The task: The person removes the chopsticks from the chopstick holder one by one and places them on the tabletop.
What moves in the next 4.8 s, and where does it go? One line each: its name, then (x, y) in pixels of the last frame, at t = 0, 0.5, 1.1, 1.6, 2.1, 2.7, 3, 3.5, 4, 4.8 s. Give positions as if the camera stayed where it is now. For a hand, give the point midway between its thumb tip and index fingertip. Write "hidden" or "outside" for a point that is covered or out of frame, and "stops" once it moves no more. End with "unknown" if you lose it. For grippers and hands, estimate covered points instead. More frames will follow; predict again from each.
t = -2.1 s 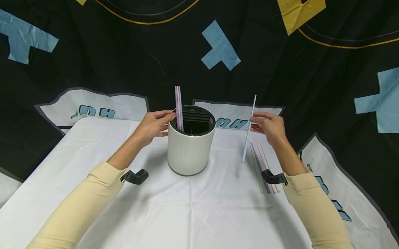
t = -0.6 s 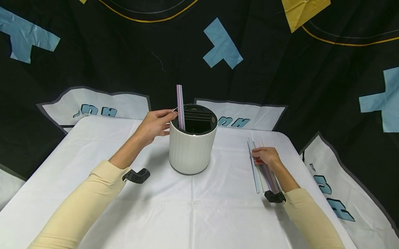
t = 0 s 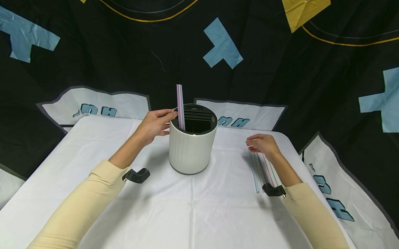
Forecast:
light blue straw: (183, 107) (183, 107) (183, 107) (183, 108) (185, 107) (201, 96) (216, 92) (241, 102) (250, 136) (248, 166)
right hand: (248, 140) (225, 114) (194, 107) (183, 113) (185, 110) (203, 91) (222, 81) (248, 89) (253, 123) (249, 150)

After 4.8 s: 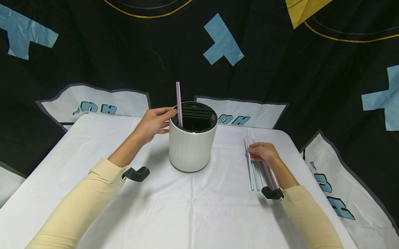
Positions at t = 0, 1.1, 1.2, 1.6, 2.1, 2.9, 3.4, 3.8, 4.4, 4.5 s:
pink straw: (181, 104) (181, 104) (181, 104) (181, 104) (181, 104) (182, 104) (198, 96) (217, 92) (243, 106) (246, 115)
right hand: (249, 148) (247, 142) (245, 136) (227, 107) (193, 104) (183, 109) (200, 93) (225, 80) (250, 94) (252, 102)

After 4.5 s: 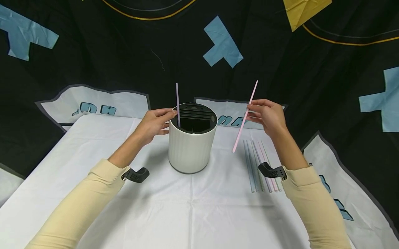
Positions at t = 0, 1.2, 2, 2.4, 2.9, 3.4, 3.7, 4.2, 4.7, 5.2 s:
pink straw: (245, 116) (244, 165) stops
purple straw: (178, 105) (178, 105) (178, 105) (178, 105) (178, 105) (178, 105) (178, 106) (185, 103) (210, 94) (240, 92)
right hand: (251, 103) (245, 149) (247, 150) (243, 134) (212, 107) (184, 112) (180, 113) (185, 108) (213, 87) (248, 82)

